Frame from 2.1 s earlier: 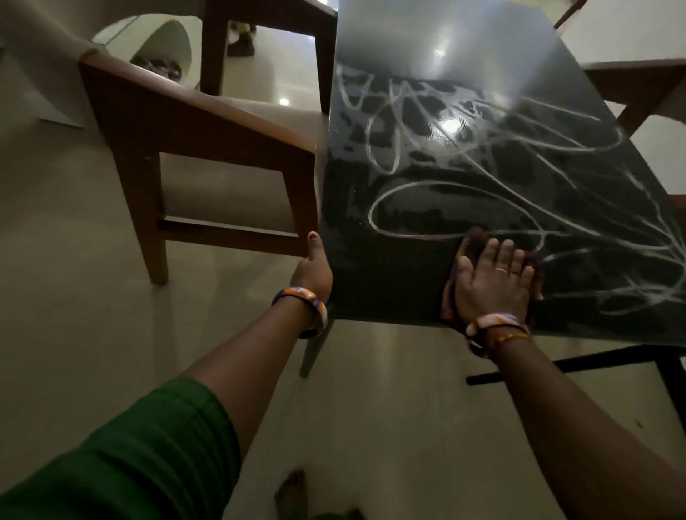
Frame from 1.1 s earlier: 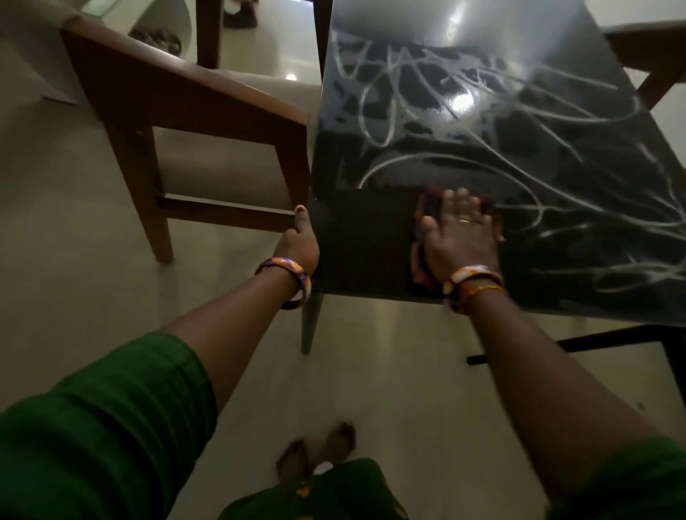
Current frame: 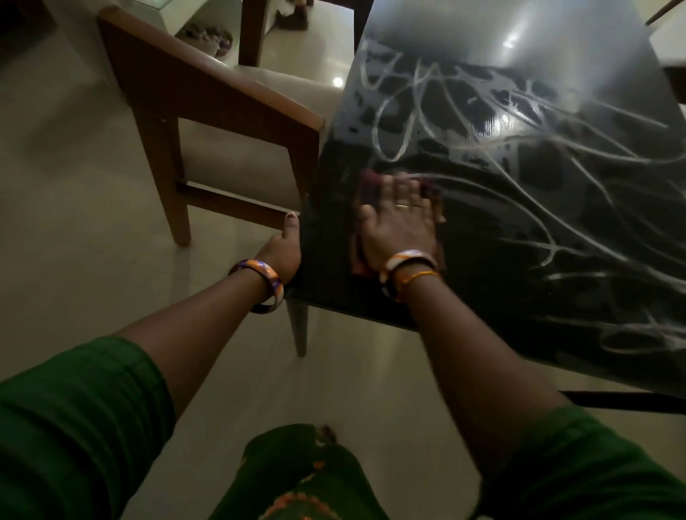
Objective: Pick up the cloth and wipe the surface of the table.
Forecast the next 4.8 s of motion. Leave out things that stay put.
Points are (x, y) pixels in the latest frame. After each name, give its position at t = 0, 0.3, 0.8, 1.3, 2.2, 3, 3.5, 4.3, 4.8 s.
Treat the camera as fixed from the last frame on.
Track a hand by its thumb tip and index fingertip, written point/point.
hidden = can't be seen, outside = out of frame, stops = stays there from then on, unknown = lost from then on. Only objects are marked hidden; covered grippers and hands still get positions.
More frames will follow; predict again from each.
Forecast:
dark maroon checked cloth: (398, 223) (428, 221) (476, 218) (493, 207) (343, 240) (346, 159) (338, 174) (418, 312) (548, 347)
left hand: (293, 213)/(301, 244) (293, 214)/(304, 246) (292, 213)/(303, 247) (293, 214)/(301, 245) (287, 218)/(320, 237) (309, 232)/(329, 245) (308, 242)/(322, 248) (382, 275)/(364, 235) (444, 277)/(433, 235)
right hand: (367, 204)/(389, 172) (385, 198)/(415, 174) (455, 198)/(486, 182) (466, 189)/(493, 171) (298, 223)/(316, 182) (313, 144)/(333, 108) (305, 166)/(322, 128) (389, 301)/(407, 273) (506, 317)/(548, 294)

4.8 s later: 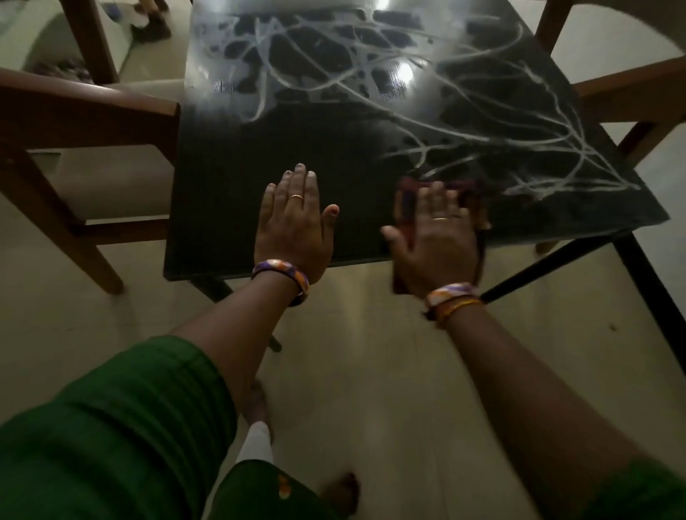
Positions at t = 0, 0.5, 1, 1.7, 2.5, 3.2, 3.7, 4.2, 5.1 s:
dark maroon checked cloth: (438, 234) (509, 213) (525, 194) (507, 187) (372, 192) (447, 167) (384, 176) (367, 157) (469, 137)
left hand: (327, 206)/(307, 172) (331, 210)/(311, 179) (327, 209)/(311, 176) (327, 210)/(312, 176) (327, 210)/(312, 176) (325, 210)/(310, 176) (326, 210)/(309, 176) (307, 172)/(290, 142) (300, 164)/(290, 143)
right hand: (392, 220)/(427, 189) (450, 196)/(483, 168) (493, 175)/(521, 159) (458, 174)/(484, 149) (349, 179)/(361, 144) (418, 155)/(420, 130) (361, 163)/(368, 132) (331, 150)/(343, 118) (432, 124)/(450, 102)

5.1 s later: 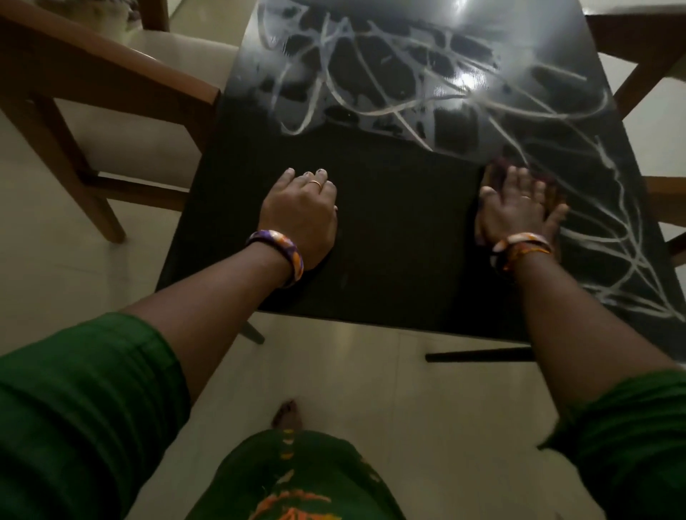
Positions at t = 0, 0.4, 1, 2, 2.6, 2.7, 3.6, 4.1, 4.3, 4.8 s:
dark maroon checked cloth: (519, 212) (409, 185) (439, 187) (492, 200) (540, 204) (553, 204) (629, 241) (643, 257) (623, 203) (639, 237)
left hand: (332, 200)/(327, 172) (332, 200)/(326, 172) (334, 202)/(326, 175) (449, 200)/(439, 158) (511, 192)/(505, 156) (522, 194)/(518, 155) (557, 209)/(550, 190) (571, 199)/(562, 187) (572, 199)/(563, 188) (571, 201)/(569, 187)
right hand: (484, 188)/(510, 167) (391, 169)/(408, 137) (418, 173)/(438, 142) (461, 185)/(478, 153) (513, 192)/(526, 159) (525, 189)/(536, 156) (602, 214)/(620, 188) (615, 232)/(639, 206) (612, 181)/(635, 161) (632, 209)/(656, 190)

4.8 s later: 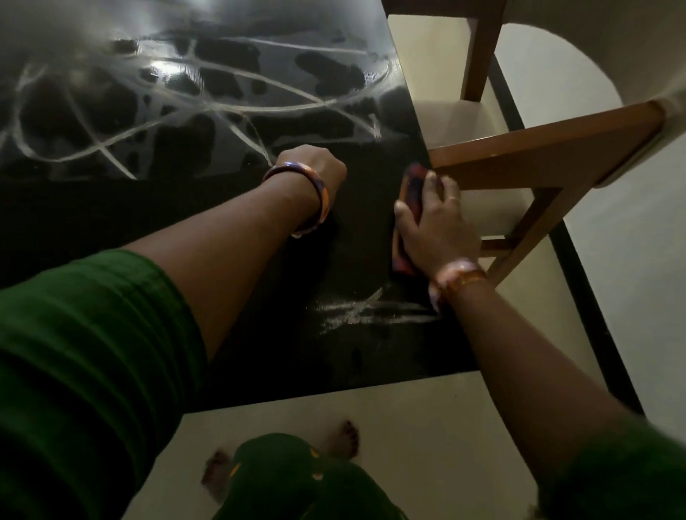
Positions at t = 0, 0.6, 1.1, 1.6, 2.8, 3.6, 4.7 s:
dark maroon checked cloth: (424, 223) (448, 266) (360, 316) (375, 331) (299, 253) (369, 220) (418, 217)
left hand: (317, 204)/(311, 189) (313, 229)/(312, 197) (200, 326)/(180, 273) (185, 322)/(164, 275) (191, 319)/(166, 274) (186, 340)/(173, 276) (194, 327)/(181, 281)
right hand: (399, 195)/(431, 164) (427, 245)/(457, 213) (307, 299)/(332, 251) (304, 308)/(329, 261) (247, 260)/(265, 209) (328, 211)/(347, 170) (380, 203)/(406, 168)

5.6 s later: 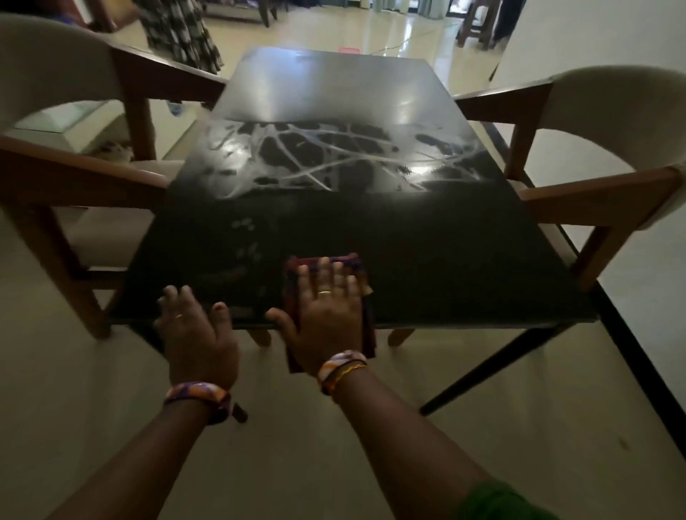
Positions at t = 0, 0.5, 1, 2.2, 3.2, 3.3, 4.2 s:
dark maroon checked cloth: (327, 310) (407, 310) (282, 282) (253, 242) (174, 223) (172, 235) (480, 310)
left hand: (219, 303)/(182, 283) (77, 290)/(95, 306) (84, 287)/(118, 299) (81, 288)/(114, 301) (65, 293)/(68, 297) (63, 296)/(76, 303) (360, 317)/(341, 267)
right hand: (277, 317)/(306, 283) (364, 321)/(381, 283) (258, 268)/(266, 235) (225, 234)/(229, 206) (129, 226)/(149, 235) (127, 236)/(142, 241) (448, 291)/(458, 261)

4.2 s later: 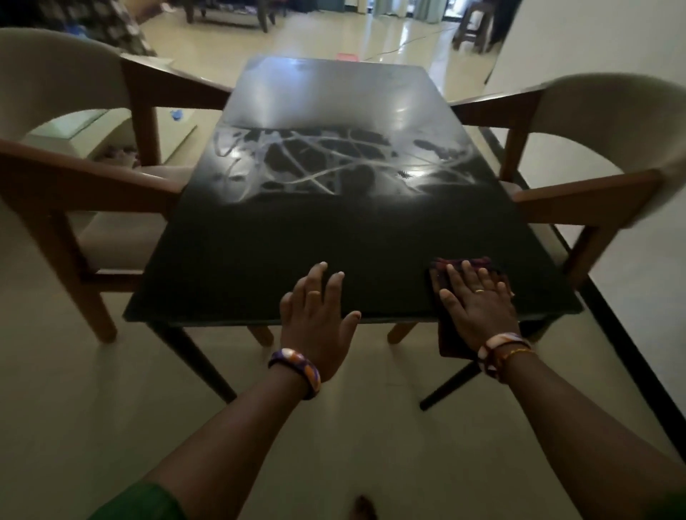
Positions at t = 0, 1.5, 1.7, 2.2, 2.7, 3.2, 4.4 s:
dark maroon checked cloth: (473, 303) (451, 136) (466, 159) (459, 157) (454, 158) (448, 150) (424, 138)
left hand: (363, 311)/(344, 266) (422, 141)/(412, 152) (418, 143)/(407, 152) (416, 143)/(407, 148) (416, 144)/(407, 145) (415, 144)/(409, 143) (370, 149)/(363, 143)
right hand: (444, 286)/(452, 258) (434, 125)/(439, 116) (448, 148)/(449, 135) (439, 147)/(442, 132) (434, 149)/(435, 132) (429, 145)/(431, 130) (405, 129)/(410, 119)

